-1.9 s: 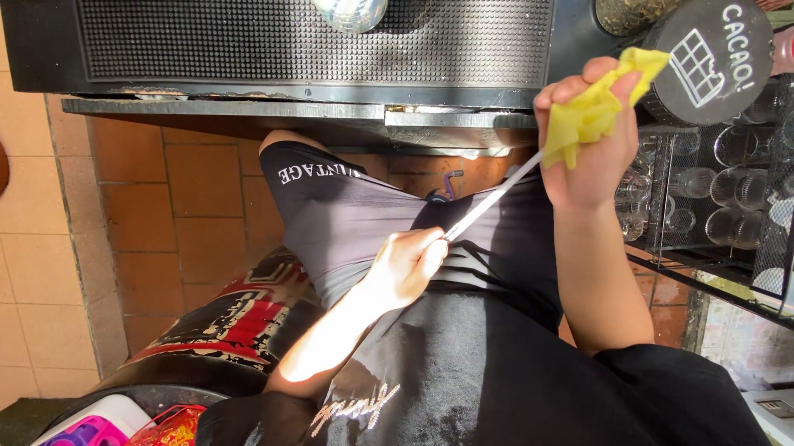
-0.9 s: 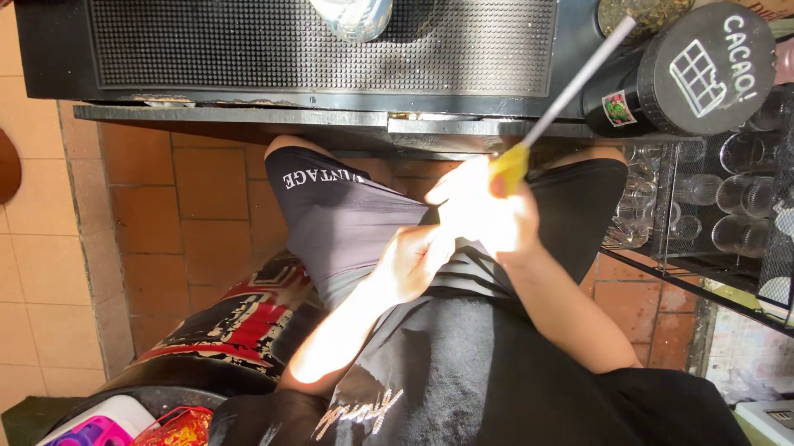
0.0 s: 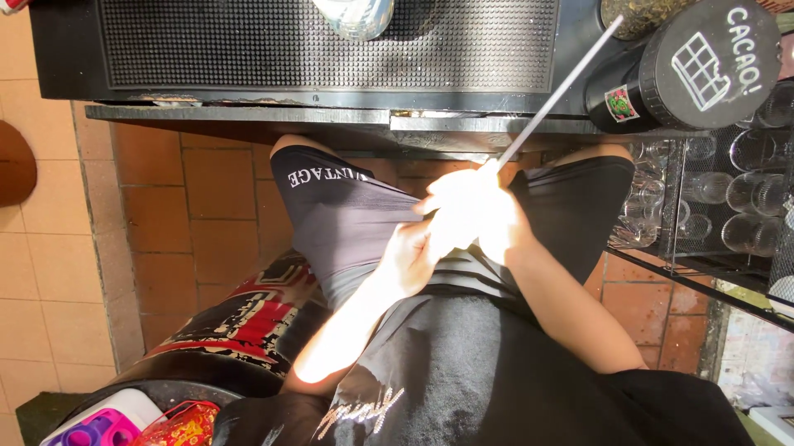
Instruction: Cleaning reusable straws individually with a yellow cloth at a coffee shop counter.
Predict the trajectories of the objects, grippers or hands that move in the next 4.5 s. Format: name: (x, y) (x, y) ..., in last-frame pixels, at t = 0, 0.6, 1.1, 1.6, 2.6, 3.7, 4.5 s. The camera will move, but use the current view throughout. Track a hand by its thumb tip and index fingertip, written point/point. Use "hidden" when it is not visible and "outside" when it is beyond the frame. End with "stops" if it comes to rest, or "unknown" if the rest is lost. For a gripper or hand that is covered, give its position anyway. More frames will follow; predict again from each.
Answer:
yellow cloth: (466, 204) (459, 211) (432, 247) (452, 258) (436, 206) (443, 204) (457, 254)
pale lavender straw: (521, 140) (515, 133) (391, 188) (320, 190) (411, 197) (416, 199) (402, 205)
left hand: (449, 233)/(454, 243) (446, 229)/(453, 228) (372, 186)/(367, 141) (242, 163)/(253, 155) (405, 191)/(409, 184) (411, 195)/(410, 188) (365, 171)/(373, 165)
right hand: (475, 184)/(443, 183) (471, 186)/(438, 192) (425, 255)/(418, 245) (446, 278)/(442, 271) (438, 211)/(428, 172) (463, 217)/(460, 180) (438, 268)/(439, 261)

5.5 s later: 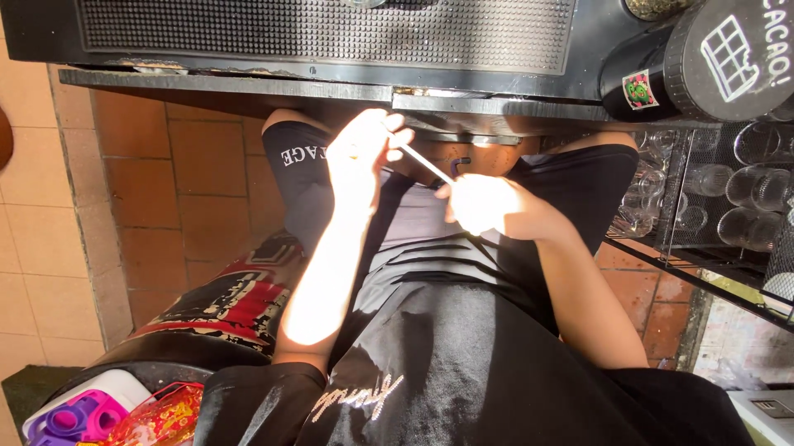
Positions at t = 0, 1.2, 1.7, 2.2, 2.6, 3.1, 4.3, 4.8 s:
yellow cloth: (471, 208) (460, 155) (491, 144) (452, 154) (458, 149) (464, 160) (461, 127) (489, 117)
pale lavender straw: (424, 162) (464, 148) (425, 134) (433, 144) (437, 140) (414, 140) hidden hidden
left hand: (389, 135)/(392, 119) (422, 150)/(419, 149) (382, 136)/(381, 134) (407, 140)/(408, 141) (415, 134)/(404, 143) (378, 133)/(376, 134) unknown
right hand: (473, 214)/(445, 197) (447, 153)/(446, 155) (485, 139)/(473, 139) (438, 154)/(434, 148) (454, 150)/(452, 151) (455, 155)/(451, 148) (500, 103)/(468, 78) (529, 91)/(499, 68)

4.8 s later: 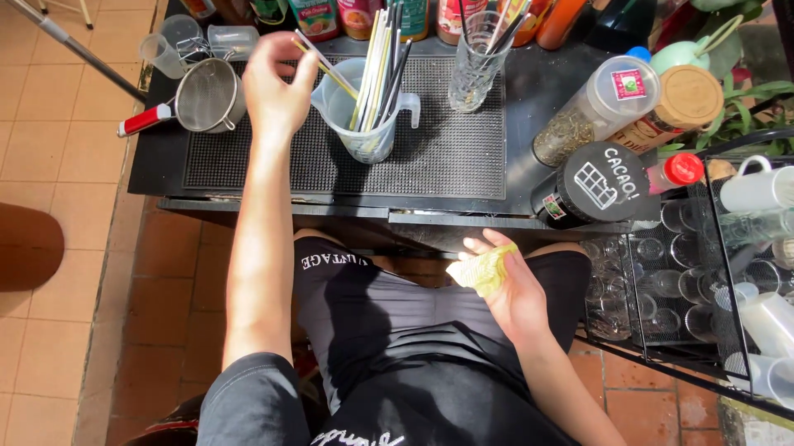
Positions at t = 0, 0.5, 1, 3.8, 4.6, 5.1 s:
yellow cloth: (481, 269) (483, 266) (481, 273) (473, 279) (482, 269) (511, 266)
yellow straw: (337, 82) (345, 66) (302, 56) hidden (294, 93) (296, 105)
left hand: (306, 47)/(283, 37) (338, 48)/(333, 49) (253, 21)/(252, 30) unknown
right hand: (509, 253)/(486, 233) (510, 251)/(489, 229) (505, 257)/(482, 239) (488, 264)/(474, 241) (488, 264)/(482, 250) (535, 263)/(507, 254)

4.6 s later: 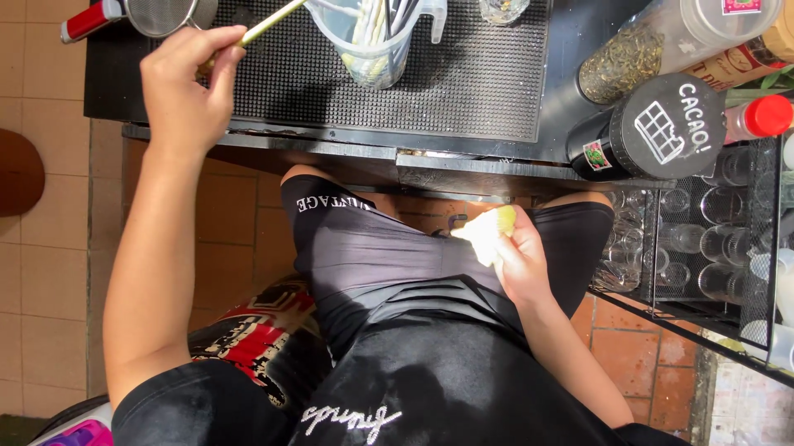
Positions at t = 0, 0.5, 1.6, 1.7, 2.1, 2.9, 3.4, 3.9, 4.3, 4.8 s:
yellow cloth: (486, 233) (518, 231) (674, 301) (592, 271) (475, 235) (515, 227) (447, 232) (479, 223) (530, 219) (474, 226)
yellow straw: (270, 22) (276, 39) (716, 268) (646, 228) (490, 212) (474, 232) (484, 230) (482, 225) (482, 226) (493, 221)
left hand: (233, 49)/(239, 36) (255, 77)/(258, 61) (636, 285)/(649, 280) (564, 263)/(570, 263) (452, 242)/(457, 238) (435, 234)/(437, 232) (434, 237)/(437, 238) (434, 234)/(439, 227) (431, 227)/(435, 236) (443, 235)/(444, 236)
right hand: (493, 228)/(487, 212) (545, 228)/(514, 217) (700, 291)/(689, 291) (618, 274)/(624, 258) (476, 243)/(473, 227) (519, 225)/(505, 217) (455, 236)/(451, 221) (469, 234)/(466, 222) (525, 217)/(516, 204) (474, 225)/(468, 213)

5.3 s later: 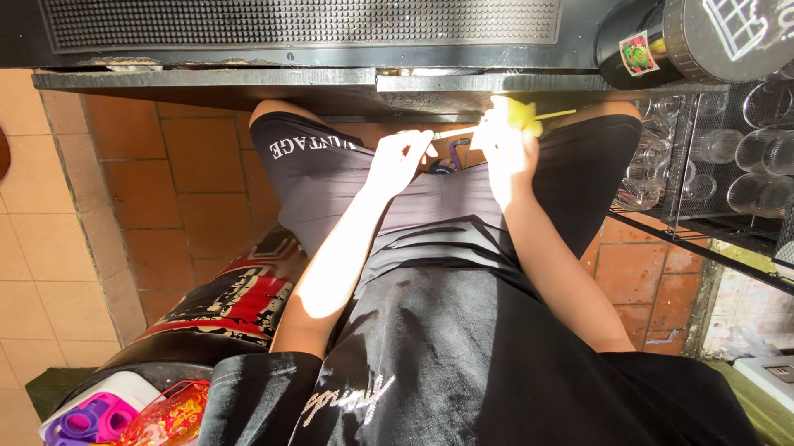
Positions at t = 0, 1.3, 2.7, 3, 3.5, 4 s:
yellow cloth: (509, 123) (551, 128) (583, 122) (541, 130) (596, 115) (456, 151)
yellow straw: (491, 126) (509, 137) (521, 134) stops
left hand: (430, 138)/(431, 153) (443, 153)/(447, 144) (444, 157)/(449, 157) (440, 155)/(444, 156) stops
right hand: (513, 124)/(506, 108) (556, 129)/(545, 112) (593, 121)/(588, 104) (547, 128)/(544, 115) (604, 112)/(597, 97) (473, 152)/(466, 141)

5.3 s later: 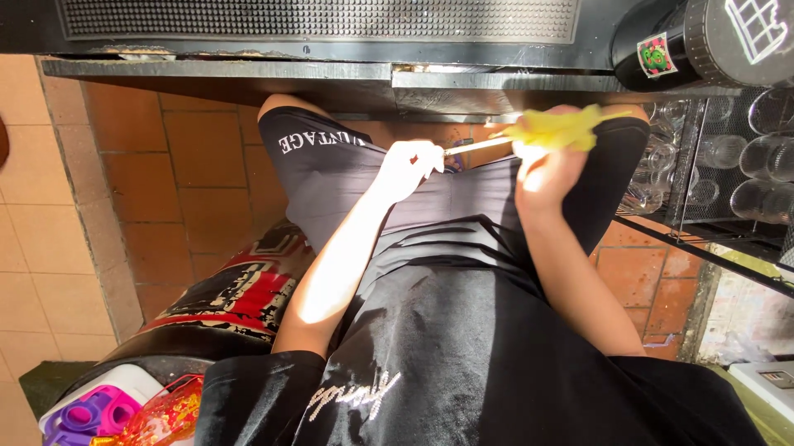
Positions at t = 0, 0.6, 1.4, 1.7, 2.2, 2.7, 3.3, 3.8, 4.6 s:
yellow cloth: (552, 129) (592, 112) (597, 102) (459, 146) (600, 106) (475, 143) (471, 145) (601, 102) (596, 82)
yellow straw: (526, 136) (525, 131) (525, 128) (526, 122) (525, 127) (531, 117) (528, 121) (523, 128) (519, 119)
left hand: (439, 154)/(438, 170) (446, 159)/(449, 155) (449, 158)/(452, 155) (448, 159)/(450, 154) (449, 158)/(451, 154) (450, 162)/(455, 156) (433, 142)/(436, 166) (446, 153)/(444, 173) (443, 155)/(444, 170)
right hand: (567, 131)/(557, 116) (597, 113)/(589, 94) (607, 102)/(601, 82) (478, 141)/(470, 135) (615, 97)/(611, 84) (493, 143)/(486, 129) (478, 142)/(472, 136) (588, 97)/(586, 83) (598, 77)/(589, 61)

